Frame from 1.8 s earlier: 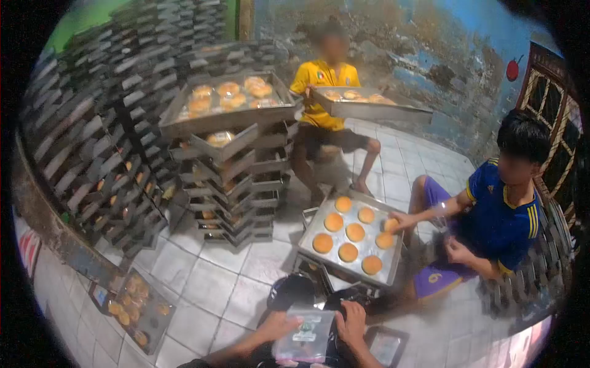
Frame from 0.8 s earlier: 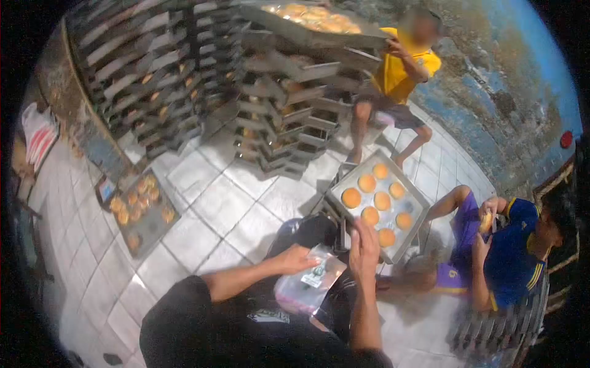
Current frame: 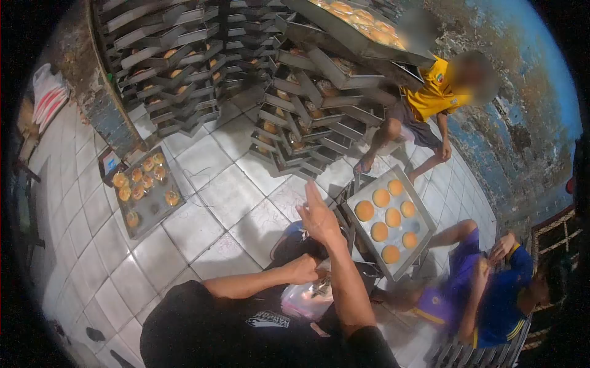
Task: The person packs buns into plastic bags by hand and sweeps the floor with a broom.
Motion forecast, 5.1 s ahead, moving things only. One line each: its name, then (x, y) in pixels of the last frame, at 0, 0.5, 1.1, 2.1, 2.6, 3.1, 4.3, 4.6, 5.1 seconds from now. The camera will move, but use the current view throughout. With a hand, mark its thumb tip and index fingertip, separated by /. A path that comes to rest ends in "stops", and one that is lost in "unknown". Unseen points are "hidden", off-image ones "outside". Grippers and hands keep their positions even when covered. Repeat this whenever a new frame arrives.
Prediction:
stack of clear printed plastic bags: (308, 296) (309, 290) (312, 290) (322, 270) (294, 279) (246, 356) outside outside outside
left hand: (323, 275)/(310, 272) (321, 273)/(318, 268) (324, 274)/(321, 270) (322, 255)/(319, 257) (308, 252)/(305, 253) (246, 339)/(237, 330) outside outside outside
right hand: (300, 208)/(308, 188) (306, 186)/(318, 159) (329, 173)/(360, 136) (312, 335)/(308, 327) outside/(267, 364) outside unknown

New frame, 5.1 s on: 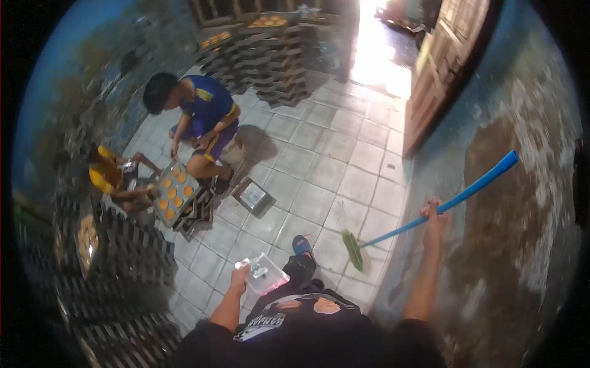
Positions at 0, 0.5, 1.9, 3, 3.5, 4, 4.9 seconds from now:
stack of clear printed plastic bags: (263, 274) (273, 233) (290, 134) (302, 79) (309, 64) (344, 127) (302, 253)
broom with blue handle and green head: (419, 221) (356, 154) (310, 33) (323, 34) (317, 36) stops
left hand: (249, 266)/(249, 262) (258, 231)/(259, 231) (279, 135)/(281, 139) (298, 76)/(297, 82) (304, 62)/(304, 68) (346, 133)/(345, 134) (309, 255)/(311, 254)
right hand: (431, 203)/(429, 203) (358, 122)/(360, 124) (304, 22)/(305, 25) (320, 20)/(324, 24) (326, 78)/(324, 79) (299, 81)/(296, 84) (213, 264)/(214, 267)

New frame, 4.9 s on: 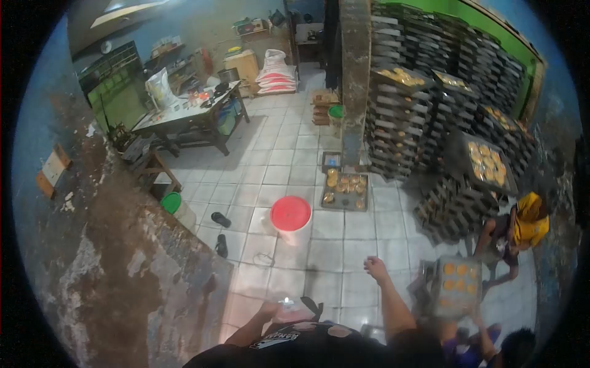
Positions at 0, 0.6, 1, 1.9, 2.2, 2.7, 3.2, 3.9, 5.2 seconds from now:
stack of clear printed plastic bags: (291, 308) (338, 208) (380, 187) (431, 159) (433, 156) (431, 157) (430, 157) (441, 154) (491, 183)
left hand: (283, 307)/(283, 309) (331, 198)/(330, 204) (369, 180)/(369, 181) (429, 153)/(427, 155) (432, 148)/(432, 150) (435, 155)/(434, 156) (433, 152)/(433, 155) (445, 149)/(444, 151) (497, 185)/(496, 187)
right hand: (367, 263)/(366, 261) (397, 247)/(393, 250) (415, 215)/(414, 215) (438, 171)/(435, 174) (430, 182)/(430, 185) (400, 192)/(398, 195) (409, 190)/(406, 195) (428, 175)/(428, 179) (461, 149)/(459, 153)

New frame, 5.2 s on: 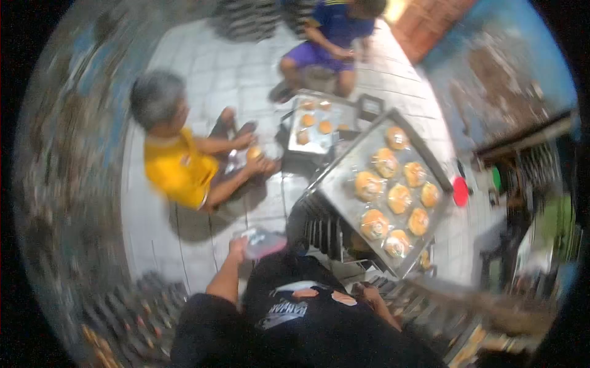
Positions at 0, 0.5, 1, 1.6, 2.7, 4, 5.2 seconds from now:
stack of clear printed plastic bags: (262, 243) (269, 225) (250, 220) (319, 196) (329, 188) (429, 184) (447, 145)
tall stack of metal trays with bagged buns: (373, 202) (373, 202) (373, 202) (373, 202) (373, 202) (451, 159) (457, 124)
left hand: (246, 236)/(247, 235) (260, 215)/(261, 213) (242, 209)/(246, 210) (318, 182)/(314, 183) (330, 175)/(326, 177) (425, 191)/(429, 187) (440, 148)/(444, 144)
right hand: (356, 291)/(354, 286) (333, 281)/(335, 281) (344, 250)/(343, 249) (404, 235)/(393, 231) (396, 210)/(389, 208) (409, 240)/(407, 237) (424, 222)/(421, 220)

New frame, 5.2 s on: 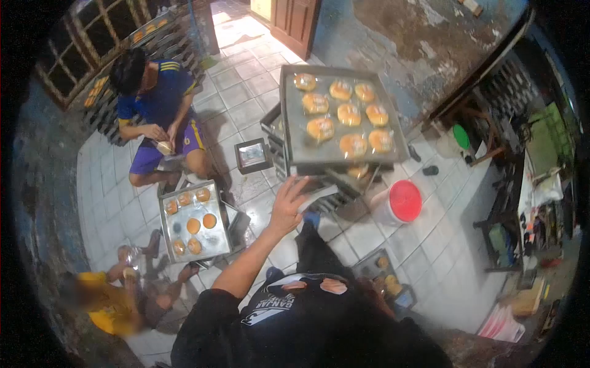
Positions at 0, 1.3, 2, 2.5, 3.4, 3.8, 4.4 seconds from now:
stack of clear printed plastic bags: (316, 196) (328, 182) (319, 161) (304, 143) (306, 64) (295, 87) (300, 82)
tall stack of metal trays with bagged buns: (334, 133) (337, 99) (331, 74) (321, 51) (315, 36) (308, 35) (308, 35)
left hand: (303, 210)/(308, 201) (310, 177)/(312, 179) (306, 155)/(306, 158) (292, 138)/(293, 140) (296, 59)/(297, 63) (284, 85)/(283, 89) (290, 78)/(290, 81)
right hand: (359, 282)/(355, 278) (387, 166)/(386, 167) (380, 144)/(381, 148) (365, 131)/(365, 133) (342, 66)/(341, 69) (353, 74)/(350, 76) (343, 59)/(342, 62)

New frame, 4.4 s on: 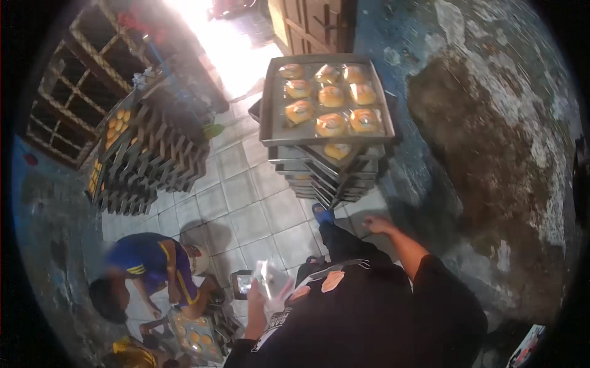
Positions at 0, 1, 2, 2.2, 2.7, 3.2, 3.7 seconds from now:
stack of clear printed plastic bags: (274, 284) (308, 259) outside outside outside (334, 352) (336, 354)
left hand: (257, 284)/(262, 279) (288, 263)/(290, 258) outside outside (381, 365)/(381, 359) outside outside
right hand: (360, 223)/(362, 219) (364, 191)/(365, 192) outside outside outside (331, 351)/(326, 350) (332, 349)/(328, 348)

